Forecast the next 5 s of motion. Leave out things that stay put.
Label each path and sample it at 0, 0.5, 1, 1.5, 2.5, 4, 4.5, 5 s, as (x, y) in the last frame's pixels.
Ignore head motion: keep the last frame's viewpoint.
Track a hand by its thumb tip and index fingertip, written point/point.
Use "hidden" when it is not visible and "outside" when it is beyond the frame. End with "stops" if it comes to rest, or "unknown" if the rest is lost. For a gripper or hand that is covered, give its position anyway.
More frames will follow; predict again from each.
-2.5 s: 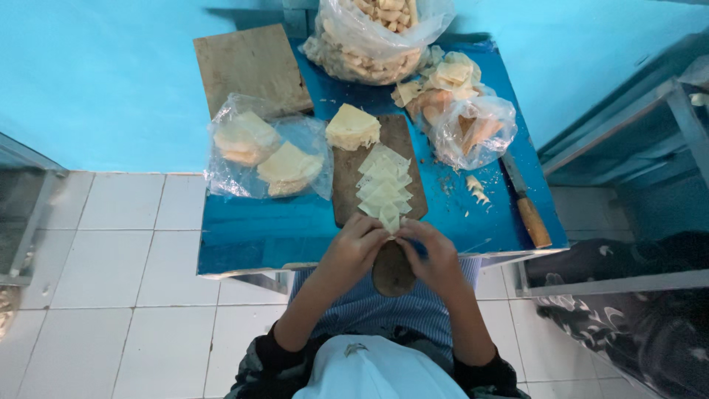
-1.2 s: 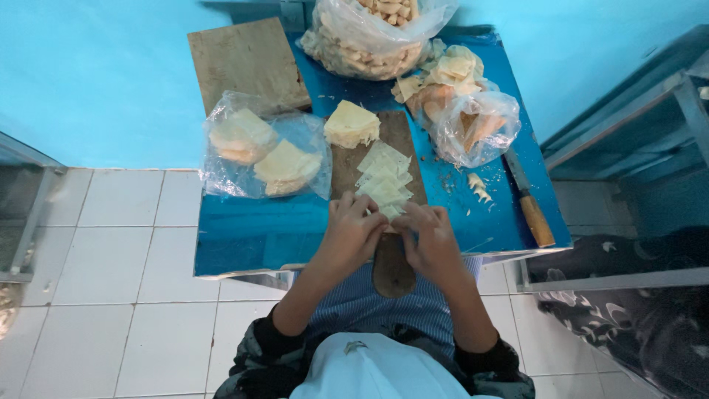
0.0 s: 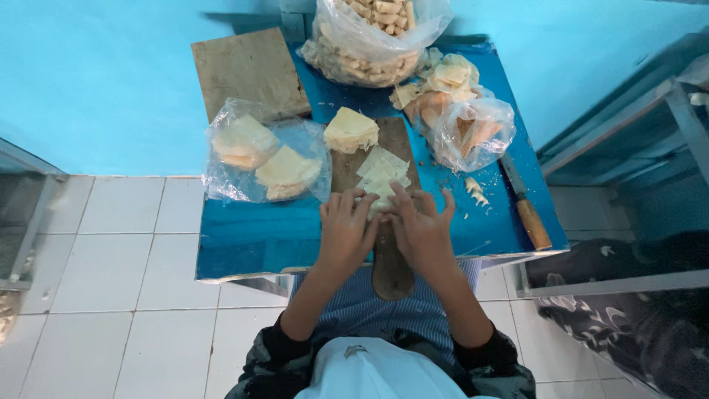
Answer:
white plastic spoon: hidden hidden hidden hidden hidden (488, 131) (487, 128) (488, 149)
thin pale pastry wrapper: (383, 211) (396, 216) (547, 239) hidden hidden hidden hidden hidden
left hand: (376, 216)/(375, 196) (391, 214)/(377, 182) (380, 204)/(363, 178) (381, 204)/(364, 179) (381, 207)/(366, 181) (375, 204)/(363, 182) (375, 204)/(363, 183) (370, 209)/(354, 190)
right hand: (393, 217)/(394, 184) (403, 214)/(420, 174) (487, 153)/(553, 144) (477, 136)/(487, 118) (458, 132)/(471, 117) (519, 131)/(541, 125) (521, 131)/(544, 125) (521, 148)/(546, 144)

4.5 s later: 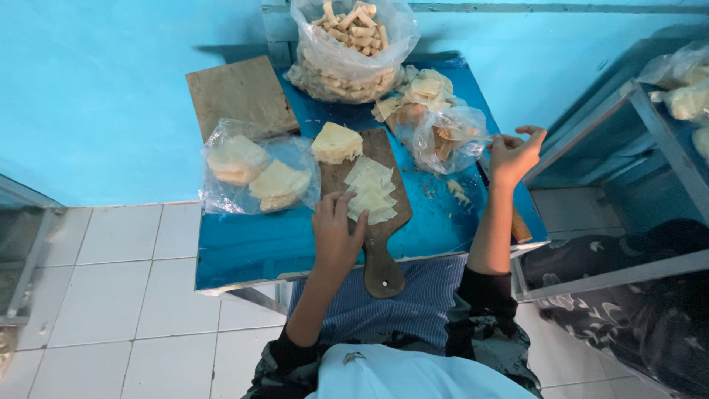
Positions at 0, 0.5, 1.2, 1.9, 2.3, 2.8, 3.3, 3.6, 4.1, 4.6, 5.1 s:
white plastic spoon: (468, 136) (471, 155) (389, 207) (475, 154) (454, 179) stops
left hand: (366, 213)/(353, 193) (362, 218)/(345, 201) (360, 216)/(355, 200) (364, 215)/(367, 200) (373, 217)/(372, 212) (374, 218)/(372, 214) (376, 216)/(378, 207) (377, 216)/(376, 210) (375, 216)/(376, 207) (376, 218)/(379, 209) (375, 224)/(375, 216)
right hand: (500, 137)/(521, 130) (502, 153)/(525, 148) (423, 209)/(444, 202) (493, 159)/(515, 150) (399, 213)/(413, 186) (392, 217)/(401, 189) (387, 216)/(399, 187) (401, 216)/(420, 189) (391, 214)/(409, 184) (384, 219)/(396, 188) (387, 221)/(386, 198)

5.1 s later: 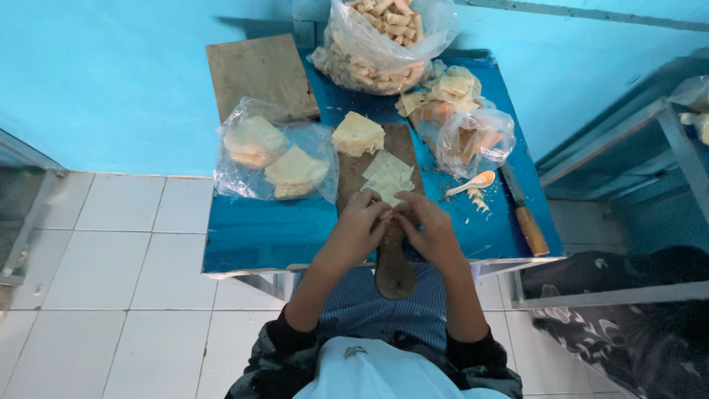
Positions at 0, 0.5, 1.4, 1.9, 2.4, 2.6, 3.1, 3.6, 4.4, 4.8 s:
left hand: (385, 220)/(386, 212) (384, 224)/(385, 218) (380, 219)/(381, 216) (380, 218)/(382, 212) (377, 216)/(378, 211) (376, 216)/(377, 211) (374, 220)/(373, 208) (372, 223)/(370, 217) (379, 213)/(378, 208) (378, 210)/(377, 205)
right hand: (397, 217)/(399, 194) (396, 221)/(403, 203) (394, 223)/(394, 197) (395, 219)/(389, 187) stops

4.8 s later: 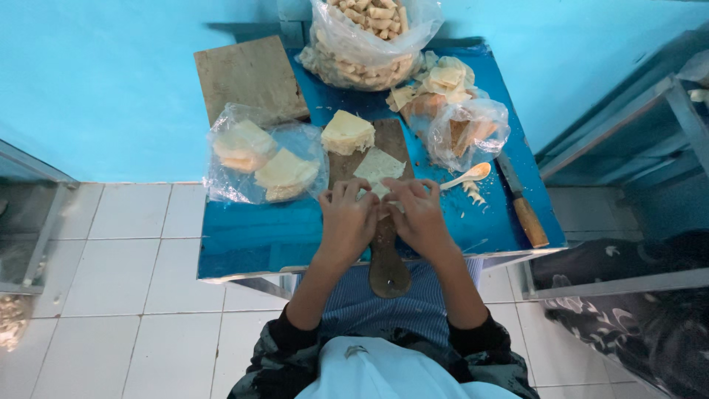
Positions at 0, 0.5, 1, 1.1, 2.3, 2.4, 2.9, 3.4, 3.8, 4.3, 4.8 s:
white plastic spoon: (468, 175) (468, 175) (468, 175) (468, 175) (468, 175) (468, 175) (511, 152) (491, 128) (473, 137) (485, 135) (468, 134)
thin pale pastry wrapper: (380, 196) (384, 199) (391, 187) (401, 187) hidden hidden hidden hidden hidden hidden hidden
left hand: (375, 208)/(374, 203) (375, 206)/(375, 202) (377, 209)/(365, 167) (385, 207)/(371, 170) (362, 195)/(365, 177) (362, 195)/(365, 177) (361, 198)/(367, 180) (361, 199)/(367, 180) (366, 198)/(366, 178) (367, 211)/(349, 199) (368, 211)/(358, 205)
right hand: (389, 206)/(386, 182) (393, 219)/(390, 195) (394, 191)/(400, 170) (402, 188)/(418, 164) (474, 159)/(472, 138) (458, 188)/(452, 157) (524, 150)/(545, 125) (494, 128)/(503, 114) (486, 139)/(494, 124) (517, 134)/(531, 121) (482, 138)/(486, 128)

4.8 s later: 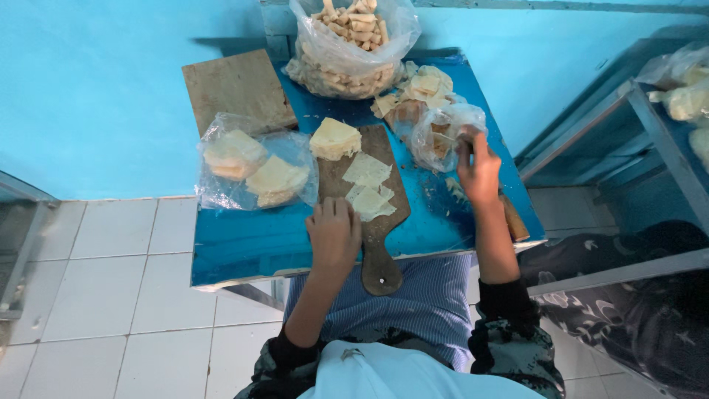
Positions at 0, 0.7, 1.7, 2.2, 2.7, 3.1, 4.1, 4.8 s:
white plastic spoon: (450, 137) (468, 148) (391, 198) (468, 139) hidden hidden hidden hidden
left hand: (358, 215)/(348, 211) (354, 208)/(351, 195) (359, 206)/(356, 192) (365, 211)/(367, 201) stops
right hand: (464, 142)/(467, 132) (501, 148)/(518, 138) (426, 207)/(431, 204) (488, 145)/(495, 122) (399, 210)/(392, 191) (393, 208)/(386, 192) (380, 215)/(381, 188) (375, 209)/(373, 185)

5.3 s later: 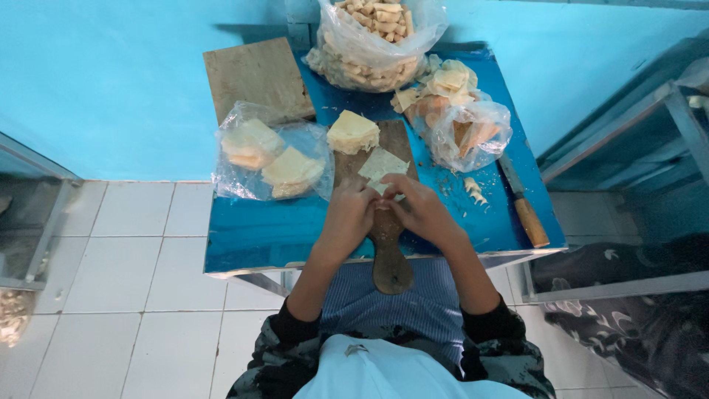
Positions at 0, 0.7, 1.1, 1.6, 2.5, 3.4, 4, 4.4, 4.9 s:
thin pale pastry wrapper: (380, 191) (382, 188) (382, 187) (382, 182) (389, 179) hidden hidden hidden hidden
left hand: (375, 202)/(378, 199) (374, 199)/(375, 191) (374, 200)/(377, 190) (374, 195)/(376, 190) (387, 185)/(373, 162) (379, 179)/(366, 161) stops
right hand: (385, 205)/(385, 180) (389, 200)/(382, 172) (385, 198)/(381, 174) (389, 194)/(386, 174) (396, 181)/(405, 154) (473, 140)/(489, 113) (460, 133)/(472, 120) (458, 130)/(471, 116) (453, 126)/(468, 113)

